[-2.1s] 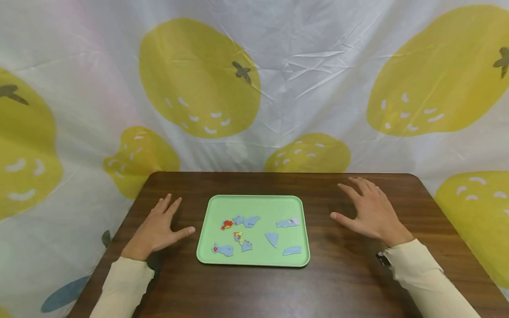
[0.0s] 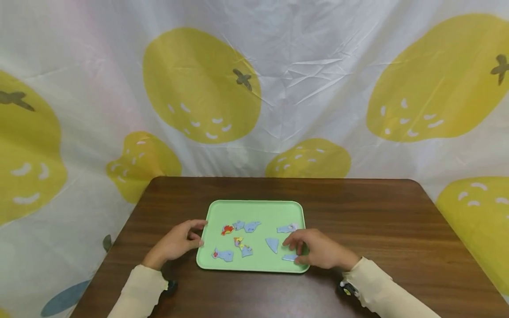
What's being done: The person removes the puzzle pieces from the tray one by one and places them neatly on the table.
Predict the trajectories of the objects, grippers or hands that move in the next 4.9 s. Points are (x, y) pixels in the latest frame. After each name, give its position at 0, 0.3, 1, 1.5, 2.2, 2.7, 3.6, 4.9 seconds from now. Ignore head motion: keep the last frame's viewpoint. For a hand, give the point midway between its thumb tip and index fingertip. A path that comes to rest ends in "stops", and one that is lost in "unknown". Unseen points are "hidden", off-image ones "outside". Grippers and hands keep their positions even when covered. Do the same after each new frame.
narrow light blue puzzle piece: (289, 257) (291, 257) (294, 245) (302, 237) (313, 231) (316, 234) (315, 235) (316, 239)
right hand: (291, 249) (291, 249) (292, 241) (299, 233) (309, 224) (313, 225) (312, 226) (293, 221)

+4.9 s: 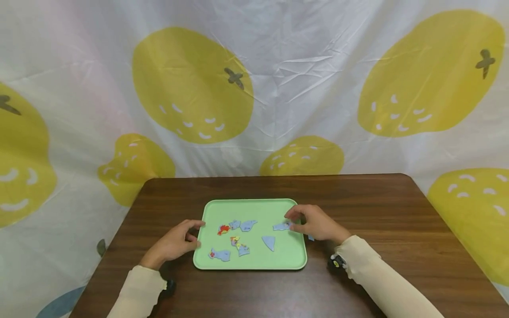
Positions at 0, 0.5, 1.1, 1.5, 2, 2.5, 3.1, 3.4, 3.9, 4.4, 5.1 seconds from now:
long blue and pink puzzle piece: (283, 226) (284, 226) (285, 226) (286, 223) (288, 223) (293, 223) (304, 225) (308, 225) (316, 228) (323, 230) (324, 232)
right hand: (289, 219) (288, 222) (287, 219) (286, 216) (286, 215) (289, 214) (300, 215) (304, 216) (312, 218) (319, 220) (319, 220)

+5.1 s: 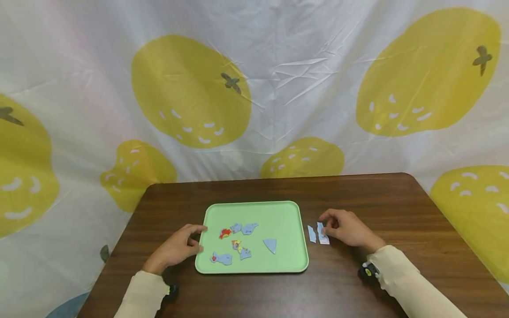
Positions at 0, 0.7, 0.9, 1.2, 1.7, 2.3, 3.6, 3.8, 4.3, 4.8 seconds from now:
triangular light blue puzzle piece: (270, 245) (270, 245) (270, 245) (270, 245) (270, 245) (270, 245) (271, 242) (271, 241) (275, 237) (283, 233)
right hand: (320, 222) (314, 219) (310, 218) (302, 219) (288, 221) (273, 228) (270, 240) (269, 238) (273, 233) (281, 229)

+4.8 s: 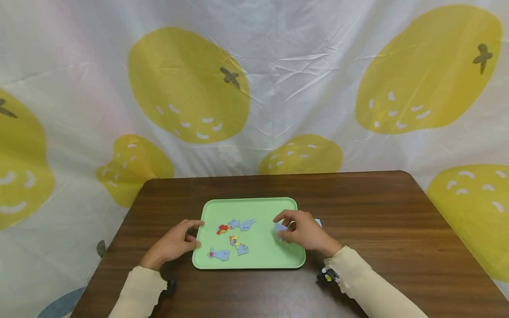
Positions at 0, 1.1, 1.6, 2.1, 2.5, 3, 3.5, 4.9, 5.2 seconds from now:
triangular light blue puzzle piece: (281, 230) (312, 226) (323, 230) (333, 233) stops
right hand: (279, 225) (306, 221) (319, 222) (327, 223) (329, 223) (327, 221) (319, 217) (279, 207) (270, 207)

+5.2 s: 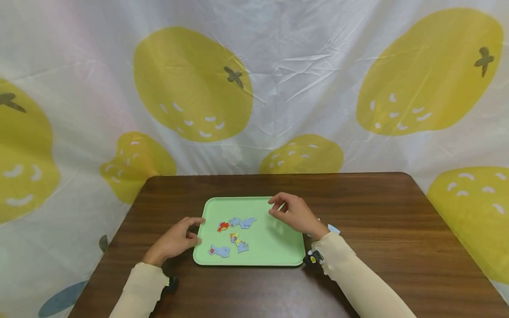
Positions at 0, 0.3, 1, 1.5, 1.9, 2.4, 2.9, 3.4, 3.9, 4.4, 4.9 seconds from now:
blue puzzle piece with dark mark: (247, 223) (247, 223) (247, 223) (248, 224) (248, 223) (249, 221) (253, 218) (260, 215) (273, 215) (291, 218) (312, 218)
right hand: (271, 205) (260, 206) (248, 216) (250, 217) (251, 219) (253, 217) (255, 211) (263, 209) (275, 210) (292, 211) (312, 211)

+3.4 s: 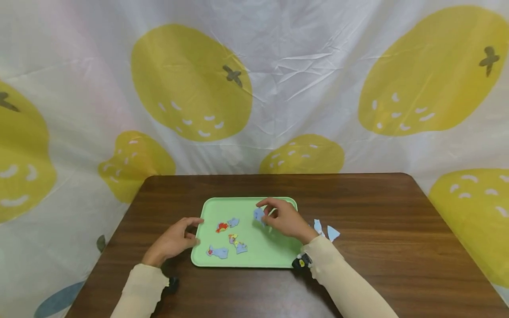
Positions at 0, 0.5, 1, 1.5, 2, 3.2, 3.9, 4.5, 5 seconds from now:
blue puzzle piece with dark mark: (259, 216) (273, 216) (291, 219) (312, 219) (332, 222) (346, 230) stops
right hand: (262, 210) (274, 211) (292, 211) (312, 212) (331, 214) (345, 223) (340, 218) (322, 212) (304, 210)

